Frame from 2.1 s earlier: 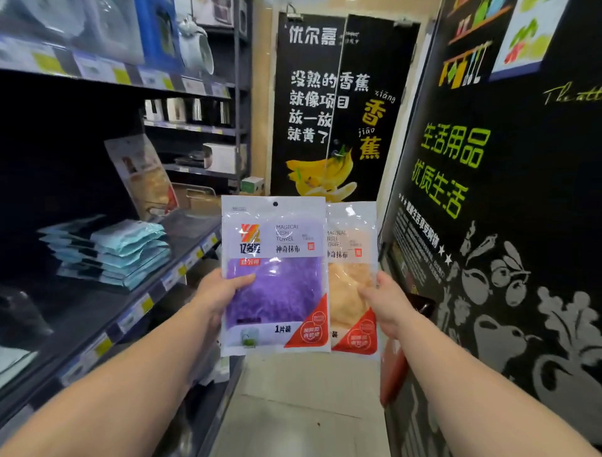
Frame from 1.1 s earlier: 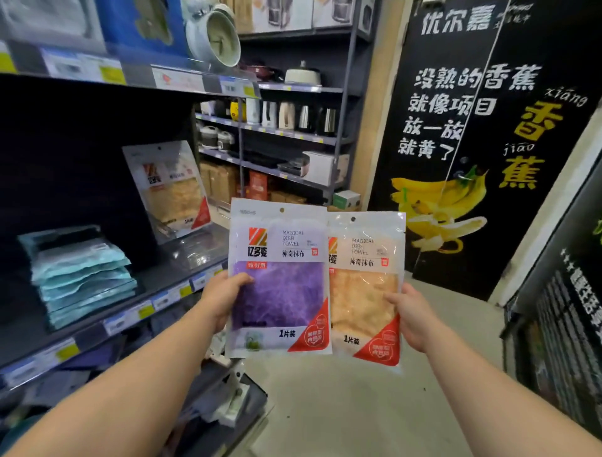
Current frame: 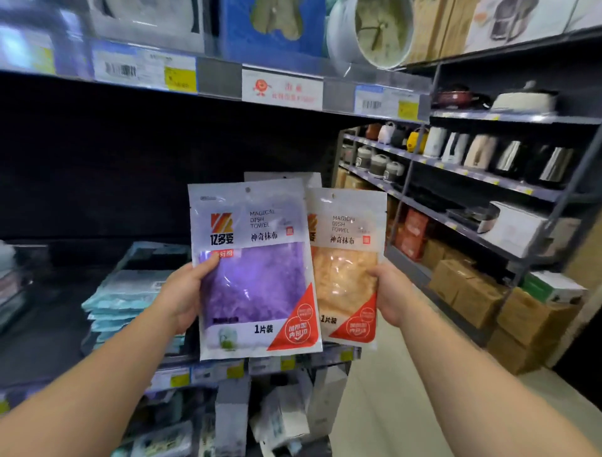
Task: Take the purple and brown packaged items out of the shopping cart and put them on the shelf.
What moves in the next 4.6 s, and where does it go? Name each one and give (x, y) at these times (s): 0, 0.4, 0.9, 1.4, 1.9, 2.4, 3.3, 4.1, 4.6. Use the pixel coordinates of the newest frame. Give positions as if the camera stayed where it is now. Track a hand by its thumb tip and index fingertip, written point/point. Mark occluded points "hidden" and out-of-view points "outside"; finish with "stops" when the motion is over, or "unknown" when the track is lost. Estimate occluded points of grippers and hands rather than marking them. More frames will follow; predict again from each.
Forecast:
purple dish towel packet: (254, 270) (222, 271) (200, 276) (217, 272) (234, 269) (254, 245) (268, 247) (266, 242) (266, 242)
brown dish towel packet: (342, 267) (320, 249) (301, 228) (307, 236) (313, 234) (333, 210) hidden hidden hidden
left hand: (220, 257)/(229, 259) (222, 254)/(227, 254) (212, 259)/(206, 264) (229, 254)/(227, 257) (248, 250)/(245, 253) (258, 245)/(252, 239) (260, 248)/(266, 239) (255, 247)/(231, 238) outside
right hand: (364, 275)/(356, 265) (334, 248)/(329, 242) (318, 237)/(309, 229) (321, 238)/(322, 235) (321, 228)/(323, 221) (323, 233)/(322, 234) (324, 235)/(325, 242) (285, 242)/(284, 233) (39, 332)/(35, 297)

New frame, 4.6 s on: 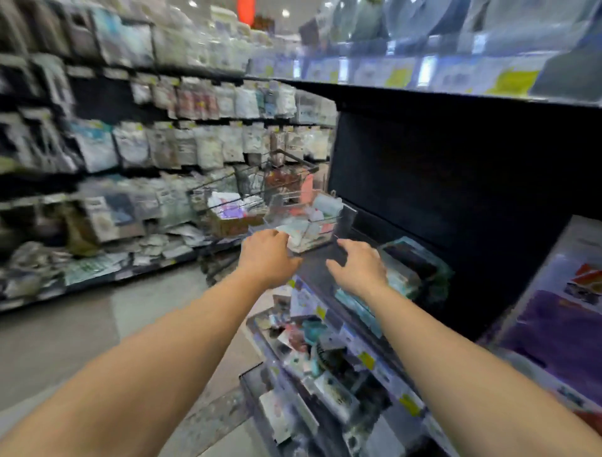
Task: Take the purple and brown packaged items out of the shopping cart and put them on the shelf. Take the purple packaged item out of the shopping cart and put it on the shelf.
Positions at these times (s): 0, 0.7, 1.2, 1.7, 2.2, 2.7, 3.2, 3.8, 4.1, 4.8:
left hand: (303, 257)/(284, 245) (93, 234)/(78, 225) (78, 211)/(63, 207) (117, 181)/(106, 179) (159, 166)/(156, 164) (201, 179)/(198, 179) (214, 187)/(210, 189) (220, 203)/(218, 206) (226, 206)/(223, 210) (218, 208)/(216, 207)
right hand: (328, 258)/(338, 239) (128, 232)/(144, 219) (106, 208)/(119, 200) (135, 182)/(143, 178) (178, 171)/(188, 169) (221, 179)/(228, 178) (232, 187)/(238, 189) (231, 210)/(239, 213) (228, 213)/(238, 215) (243, 207)/(248, 208)

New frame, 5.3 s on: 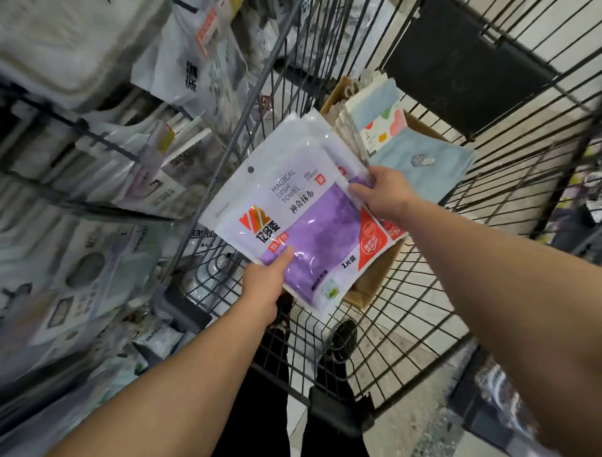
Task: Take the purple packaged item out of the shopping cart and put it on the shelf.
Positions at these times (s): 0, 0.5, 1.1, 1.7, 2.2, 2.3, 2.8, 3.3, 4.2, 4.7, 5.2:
purple dish towel packet: (301, 217) (382, 179) outside hidden hidden hidden hidden hidden hidden hidden hidden
purple dish towel packet: (343, 179) (488, 169) outside hidden hidden hidden hidden hidden hidden hidden hidden
left hand: (294, 250)/(291, 253) (347, 213)/(340, 197) outside unknown
right hand: (350, 182)/(356, 183) (487, 184)/(493, 177) outside unknown

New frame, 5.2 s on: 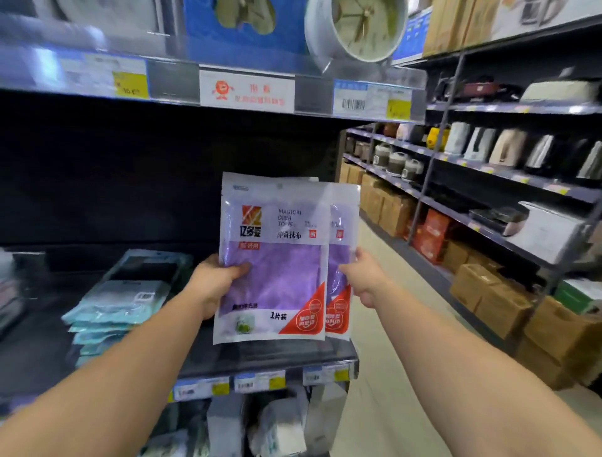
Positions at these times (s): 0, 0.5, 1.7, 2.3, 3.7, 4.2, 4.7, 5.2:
purple dish towel packet: (273, 259) (237, 267) (243, 254) (259, 260) (279, 252) (280, 251) (270, 249) (270, 249)
purple dish towel packet: (340, 261) (313, 252) (315, 243) (324, 231) hidden hidden hidden hidden
left hand: (250, 267)/(245, 260) (220, 278)/(216, 273) (233, 263)/(225, 253) (254, 264)/(245, 258) (253, 252)/(249, 244) (258, 262)/(262, 251) (243, 268)/(214, 260) outside
right hand: (334, 268)/(338, 257) (315, 263)/(317, 249) (321, 251)/(317, 243) (319, 232)/(318, 242) (324, 250)/(327, 244) (326, 249)/(325, 249) (275, 259)/(275, 250) (42, 365)/(44, 325)

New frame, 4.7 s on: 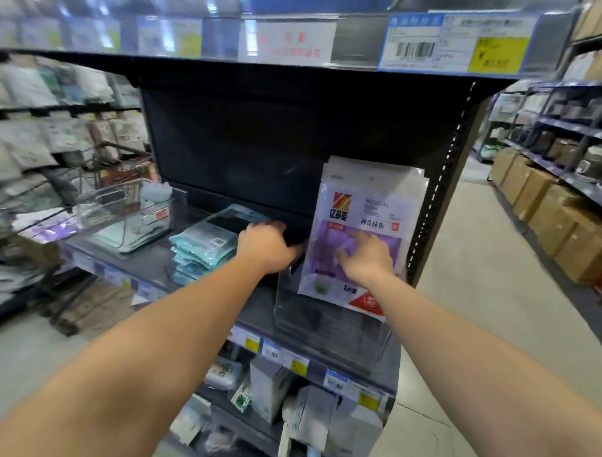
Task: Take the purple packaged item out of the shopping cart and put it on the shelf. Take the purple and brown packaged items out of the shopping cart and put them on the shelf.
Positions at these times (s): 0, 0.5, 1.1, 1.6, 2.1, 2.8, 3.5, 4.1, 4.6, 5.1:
purple dish towel packet: (45, 226) (45, 226) (45, 226) (45, 226) (45, 226) (45, 226) (45, 226) (45, 226) (45, 226) (63, 224)
left hand: (300, 245)/(281, 230) (83, 280)/(53, 273) outside outside outside outside outside (9, 208)/(5, 212) (27, 223)/(27, 227) (39, 230)/(39, 235)
right hand: (337, 247)/(344, 238) (138, 262)/(152, 238) outside outside outside outside (21, 192)/(38, 190) (44, 204)/(57, 203) (50, 227)/(65, 228) (51, 236)/(65, 236)

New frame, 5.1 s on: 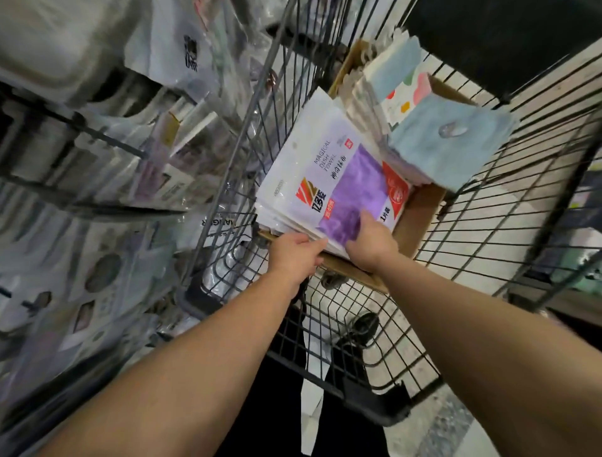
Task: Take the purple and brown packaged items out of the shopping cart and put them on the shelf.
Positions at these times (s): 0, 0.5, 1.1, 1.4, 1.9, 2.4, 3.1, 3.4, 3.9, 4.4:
purple dish towel packet: (337, 177) (304, 200) (306, 210) (317, 214) (380, 195) outside hidden hidden hidden hidden
brown dish towel packet: hidden (361, 157) (342, 159) (363, 160) (519, 185) outside hidden hidden hidden hidden
left hand: (323, 241)/(313, 239) (319, 247)/(317, 251) (305, 260)/(303, 258) (318, 244)/(310, 247) (361, 207)/(339, 201) outside unknown
right hand: (349, 243)/(359, 216) (362, 214)/(357, 193) (353, 170)/(367, 151) (370, 164)/(375, 169) (507, 182)/(499, 186) outside unknown

